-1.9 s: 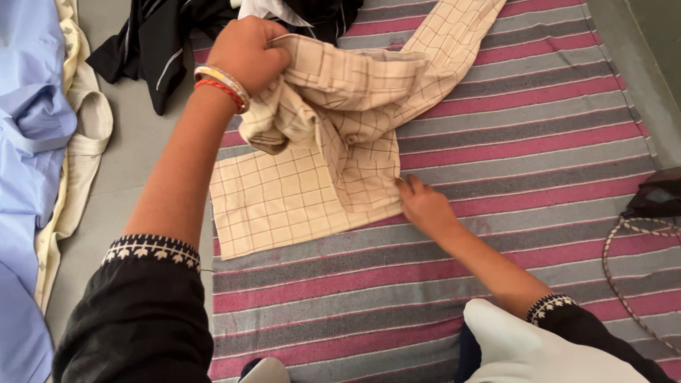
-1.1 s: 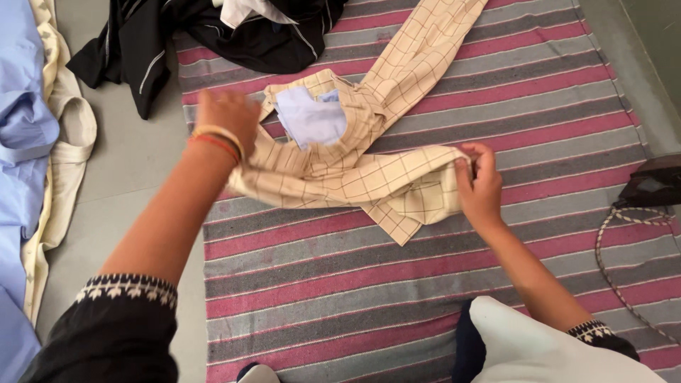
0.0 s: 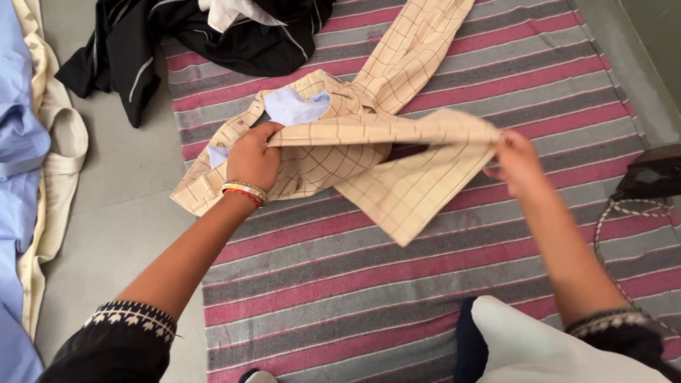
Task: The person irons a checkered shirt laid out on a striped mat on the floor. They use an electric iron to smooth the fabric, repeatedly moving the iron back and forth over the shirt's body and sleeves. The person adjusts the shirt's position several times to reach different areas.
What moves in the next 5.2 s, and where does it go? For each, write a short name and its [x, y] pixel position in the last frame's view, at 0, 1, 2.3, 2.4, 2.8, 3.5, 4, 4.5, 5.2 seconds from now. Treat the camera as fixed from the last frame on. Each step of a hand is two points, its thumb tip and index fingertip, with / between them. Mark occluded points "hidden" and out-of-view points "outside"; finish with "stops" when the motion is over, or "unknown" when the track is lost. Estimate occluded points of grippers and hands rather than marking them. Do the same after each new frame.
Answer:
cream checkered trousers: [351, 138] [364, 172] [340, 164] [336, 164] [329, 183] [362, 181] [371, 195] [411, 180] [390, 199]
left hand: [271, 145]/[282, 129] [335, 159]/[349, 126] [314, 155]/[317, 138] [291, 164]/[302, 150] [267, 238]/[252, 234] [351, 190]/[341, 179] [393, 131]/[378, 125] [442, 99]/[424, 104] [356, 209]/[351, 203]
right hand: [486, 136]/[485, 130] [515, 190]/[506, 170] [363, 130]/[361, 125] [366, 129]/[364, 123] [335, 234]/[326, 229] [406, 111]/[402, 111] [403, 83]/[400, 75] [485, 114]/[491, 107] [553, 105]/[550, 97]

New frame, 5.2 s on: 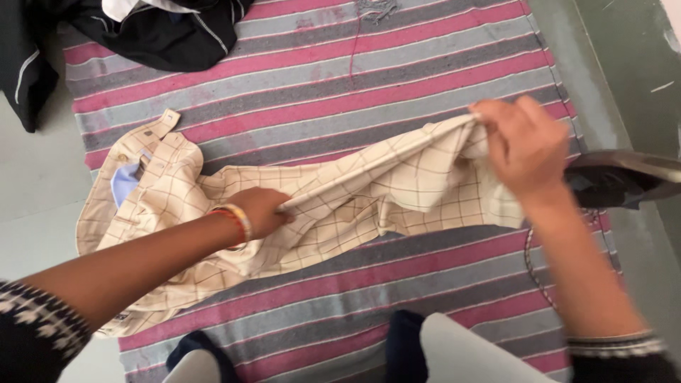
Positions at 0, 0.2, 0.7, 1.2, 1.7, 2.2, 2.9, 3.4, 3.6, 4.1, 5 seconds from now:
cream checkered trousers: [319, 213] [297, 214] [293, 205] [190, 120] [142, 125] [209, 127] [214, 119] [279, 157] [285, 153] [249, 177] [260, 149]
left hand: [292, 218]/[287, 210] [258, 206]/[253, 211] [286, 257]/[298, 226] [141, 129]/[141, 123] [254, 149]/[242, 112] [196, 62]/[192, 59] [191, 87]/[192, 83] [258, 127]/[251, 116] [239, 111]/[260, 63] [100, 72]/[80, 68] [242, 100]/[229, 100]
right hand: [482, 114]/[477, 107] [455, 162]/[453, 129] [428, 220]/[431, 196] [314, 104]/[300, 71] [311, 84]/[294, 65] [408, 91]/[402, 75] [528, 47]/[519, 48] [520, 105]/[528, 108] [512, 117]/[520, 99] [515, 149]/[536, 103] [536, 78]/[549, 70]

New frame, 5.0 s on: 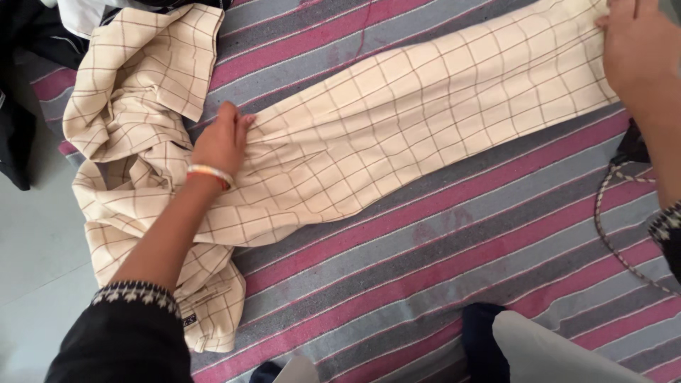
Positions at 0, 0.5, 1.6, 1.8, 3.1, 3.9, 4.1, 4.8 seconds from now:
cream checkered trousers: [282, 170] [289, 163] [296, 174] [297, 175] [262, 174] [251, 168] [234, 173] [188, 185]
left hand: [251, 117]/[236, 119] [318, 216]/[321, 205] [306, 118]/[287, 117] [298, 142]/[281, 134] [209, 161]/[162, 145] [143, 207]/[97, 193] [151, 222]/[122, 178] [45, 239]/outside
right hand: [603, 29]/[621, 16] [537, 145]/[511, 127] [479, 61]/[468, 35] [511, 50]/[509, 29] [352, 237]/[329, 192] [208, 225]/[215, 214] [222, 149]/[218, 158] [218, 223]/[189, 208]

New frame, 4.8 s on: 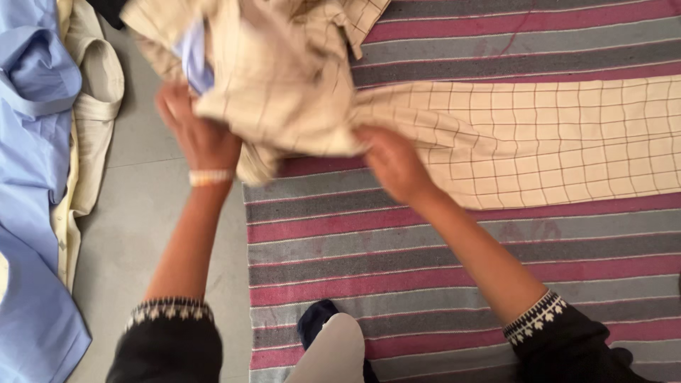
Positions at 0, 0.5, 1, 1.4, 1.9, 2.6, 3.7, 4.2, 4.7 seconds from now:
cream checkered trousers: [356, 112] [374, 135] [375, 120] [364, 141] [367, 142] [365, 135] [383, 126] [394, 129] [396, 133]
left hand: [225, 117]/[212, 92] [202, 120]/[219, 134] [165, 19]/[160, 13] [258, 112]/[232, 89] [309, 59]/[305, 56] [219, 53]/[197, 46] [311, 73]/[304, 44] [360, 207]/[380, 182] [346, 214]/[372, 196]
right hand: [368, 152]/[353, 130] [373, 209]/[357, 180] [406, 173]/[386, 150] [366, 119]/[364, 100] [341, 109]/[330, 92] [364, 65]/[369, 60] [470, 74]/[478, 62] [414, 219]/[422, 191] [431, 216]/[410, 200]

